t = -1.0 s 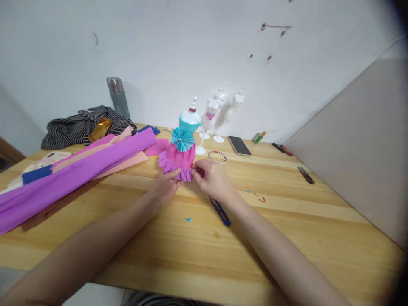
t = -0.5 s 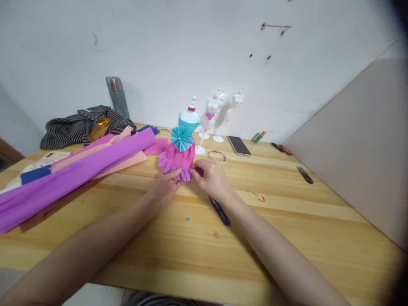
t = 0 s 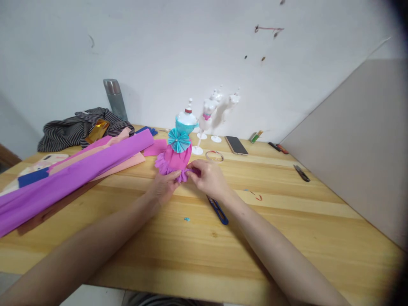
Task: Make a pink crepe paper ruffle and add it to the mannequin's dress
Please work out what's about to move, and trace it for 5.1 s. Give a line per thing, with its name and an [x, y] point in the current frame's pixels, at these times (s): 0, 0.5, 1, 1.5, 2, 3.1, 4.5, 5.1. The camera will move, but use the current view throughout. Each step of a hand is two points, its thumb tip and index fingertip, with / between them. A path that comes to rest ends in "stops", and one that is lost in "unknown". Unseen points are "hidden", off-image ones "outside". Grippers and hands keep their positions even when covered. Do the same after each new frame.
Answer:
left hand: [184, 170]/[180, 159] [183, 170]/[180, 161] [181, 170]/[179, 159] [182, 170]/[180, 157] [182, 169]/[181, 157] [168, 162]/[174, 153] [165, 169]/[165, 164] [170, 168]/[169, 165]
right hand: [189, 172]/[188, 172] [192, 170]/[188, 170] [194, 167]/[190, 165] [194, 165]/[189, 156] [190, 165]/[187, 156] [180, 105]/[179, 92] [197, 155]/[197, 164] [176, 181]/[183, 187]

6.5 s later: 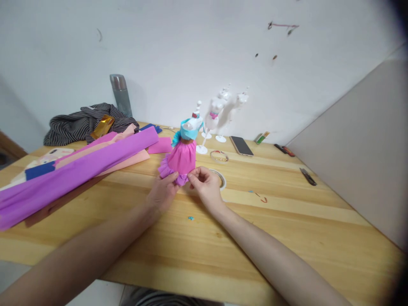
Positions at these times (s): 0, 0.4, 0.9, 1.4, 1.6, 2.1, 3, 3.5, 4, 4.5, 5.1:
left hand: [180, 172]/[177, 159] [183, 172]/[181, 163] [182, 172]/[180, 163] [182, 172]/[181, 163] [182, 172]/[180, 161] [190, 180]/[186, 175] [188, 181]/[184, 176] [185, 175]/[184, 172] [184, 175]/[186, 176] stops

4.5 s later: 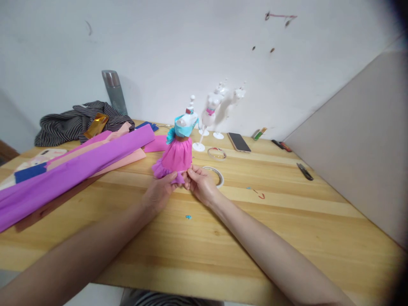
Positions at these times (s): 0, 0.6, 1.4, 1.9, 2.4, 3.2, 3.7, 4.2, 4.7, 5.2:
left hand: [180, 173]/[182, 176] [180, 173]/[181, 177] [181, 173]/[181, 174] [183, 176]/[183, 174] [184, 179]/[182, 174] [179, 177]/[178, 179] [178, 171]/[175, 169] [179, 174]/[178, 170] [180, 180]/[175, 180] [181, 182]/[175, 180]
right hand: [186, 167]/[186, 177] [186, 170]/[184, 176] [184, 171]/[186, 179] [183, 171]/[187, 176] [184, 170]/[186, 173] [190, 167]/[188, 176] [188, 171]/[189, 176] [182, 175]/[185, 178] [184, 172]/[186, 176] [184, 172]/[187, 175]

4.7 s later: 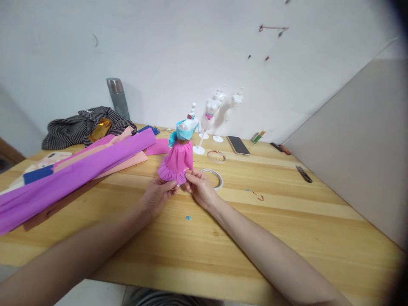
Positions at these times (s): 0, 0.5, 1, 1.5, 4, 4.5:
purple-pink crepe paper ruffle: [173, 177] [172, 176] [172, 176] [170, 176] [165, 169] hidden
right hand: [184, 174]/[187, 178] [185, 173]/[187, 177] [189, 171]/[188, 179] [181, 183]/[183, 185] [187, 178]/[187, 178] [199, 187]/[201, 186]

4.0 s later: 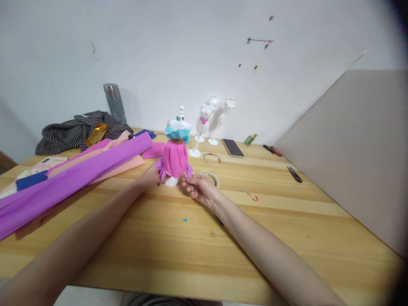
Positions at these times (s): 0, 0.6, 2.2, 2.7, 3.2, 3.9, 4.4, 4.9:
purple-pink crepe paper ruffle: [163, 172] hidden [172, 170] hidden hidden [173, 162] stops
right hand: [184, 181]/[184, 181] [196, 189]/[197, 189] [166, 165]/[164, 163] unknown

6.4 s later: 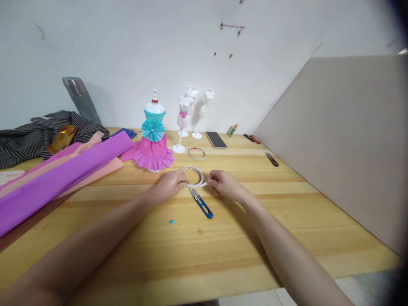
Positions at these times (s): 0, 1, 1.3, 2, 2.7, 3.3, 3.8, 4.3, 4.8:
white tape roll: [191, 177] [189, 176] [187, 175] [190, 178] [188, 175] [199, 168] [193, 145] [197, 152] [203, 160]
blue thread snips: [201, 203] [201, 202] [200, 202] [199, 213] [219, 173] [222, 168] [225, 172] [209, 182] [208, 188]
left hand: [187, 183]/[190, 188] [184, 183]/[186, 187] [184, 182]/[185, 185] [185, 186]/[187, 189] [184, 181]/[186, 186] [184, 175]/[183, 178] [185, 155]/[183, 157] [188, 162]/[187, 163] [191, 170]/[192, 173]
right hand: [210, 182]/[211, 185] [199, 192]/[206, 193] [199, 204]/[201, 204] [200, 213]/[204, 212] [213, 179]/[215, 178] [210, 173]/[214, 174] [219, 161]/[211, 167] [204, 168]/[195, 177] [199, 177]/[196, 183]

